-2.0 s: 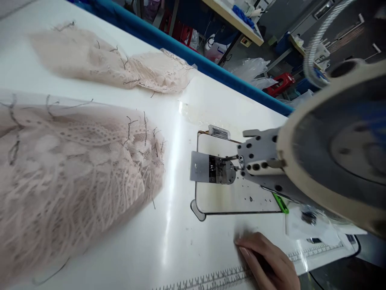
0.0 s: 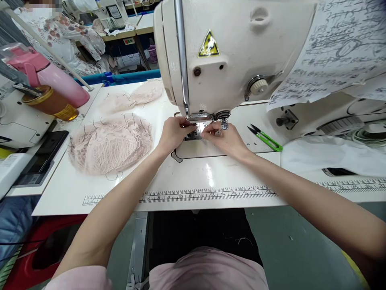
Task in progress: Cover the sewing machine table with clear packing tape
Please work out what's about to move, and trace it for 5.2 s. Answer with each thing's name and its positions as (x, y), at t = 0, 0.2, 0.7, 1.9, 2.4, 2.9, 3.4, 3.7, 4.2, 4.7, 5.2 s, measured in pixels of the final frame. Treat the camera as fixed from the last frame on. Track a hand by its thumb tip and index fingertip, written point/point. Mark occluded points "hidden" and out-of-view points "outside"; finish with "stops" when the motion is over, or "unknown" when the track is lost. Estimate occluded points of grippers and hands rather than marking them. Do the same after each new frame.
left hand: (195, 127)/(193, 129) (194, 127)/(190, 131) (195, 141)/(194, 146) (187, 133)/(186, 134) (183, 129)/(186, 128) (180, 129)/(189, 127) (184, 146)/(180, 127) (186, 145)/(179, 127) (192, 144)/(190, 130) (193, 135)/(193, 134) (193, 132)/(195, 134)
right hand: (202, 134)/(204, 136) (204, 135)/(205, 137) (195, 133)/(192, 131) (198, 131)/(204, 138) (200, 133)/(198, 138) (200, 129)/(199, 134) (199, 136)/(199, 141) (198, 136)/(199, 139) (197, 137)/(197, 141) (201, 135)/(199, 138) (200, 133)/(199, 136)

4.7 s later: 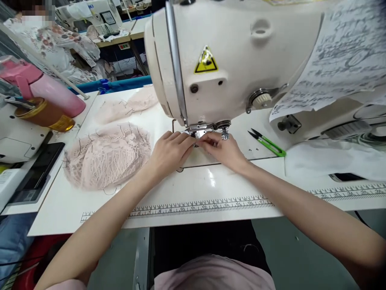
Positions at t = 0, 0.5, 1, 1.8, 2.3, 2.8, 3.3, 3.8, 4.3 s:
right hand: (201, 143)/(198, 146) (199, 141)/(198, 144) (200, 137)/(200, 140) (202, 136)/(204, 140) (200, 138)/(200, 143) (201, 134)/(200, 138) (202, 133)/(200, 139) stops

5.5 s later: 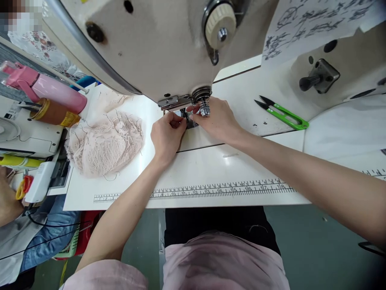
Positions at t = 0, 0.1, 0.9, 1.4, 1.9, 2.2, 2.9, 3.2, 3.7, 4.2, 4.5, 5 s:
right hand: (195, 115)/(189, 114) (197, 115)/(188, 113) (193, 108)/(182, 109) (192, 105)/(183, 104) (194, 108)/(183, 106) (193, 108)/(183, 105) (195, 108)/(185, 112) (195, 110)/(187, 116) (194, 108)/(188, 114) (196, 108)/(188, 113) (195, 108)/(188, 113) (190, 107)/(185, 112)

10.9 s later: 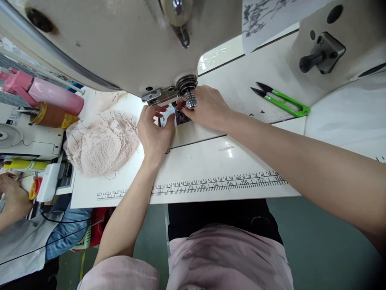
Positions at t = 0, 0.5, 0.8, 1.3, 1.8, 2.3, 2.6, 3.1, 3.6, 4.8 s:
thin sewing thread: (179, 108) (179, 108) (179, 108) (180, 107) (186, 106) (199, 102) (201, 96) (195, 108) (185, 114) (168, 110)
left hand: (170, 117)/(167, 113) (170, 116)/(167, 113) (170, 116)/(166, 113) (169, 116)/(165, 113) (170, 117)/(170, 113) (172, 113)/(173, 114) (169, 116)/(171, 118) (179, 120)/(180, 112) (179, 121)/(182, 124) (158, 114)/(161, 117)
right hand: (187, 103)/(179, 106) (186, 104)/(181, 107) (186, 103)/(181, 107) (186, 103)/(183, 107) (193, 102)/(192, 106) (203, 94)/(203, 101) (208, 89)/(206, 94) (194, 103)/(197, 105) (186, 115)/(182, 115) (182, 105)/(190, 111)

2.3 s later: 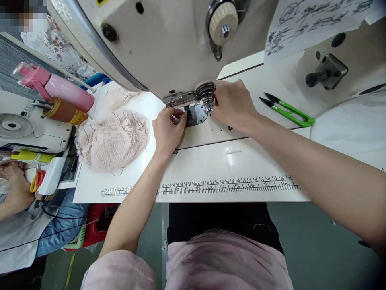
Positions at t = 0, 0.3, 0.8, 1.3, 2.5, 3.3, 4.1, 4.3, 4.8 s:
thin sewing thread: (210, 107) (213, 102) (206, 112) (197, 117) (181, 113) (180, 110) (180, 109) (179, 109) (188, 114)
left hand: (183, 115)/(184, 117) (180, 118)/(182, 120) (190, 122)/(191, 115) (190, 124)/(192, 126) (170, 116)/(173, 119) (168, 112)/(171, 121) (167, 113)/(170, 121) (167, 114)/(170, 122) (185, 121)/(189, 117)
right hand: (214, 100)/(214, 106) (219, 96)/(218, 100) (205, 108)/(209, 109) (198, 118)/(194, 118) (195, 109)/(202, 115) (195, 107)/(200, 115) (194, 107)/(201, 116) (196, 107)/(202, 115) (188, 112)/(202, 116)

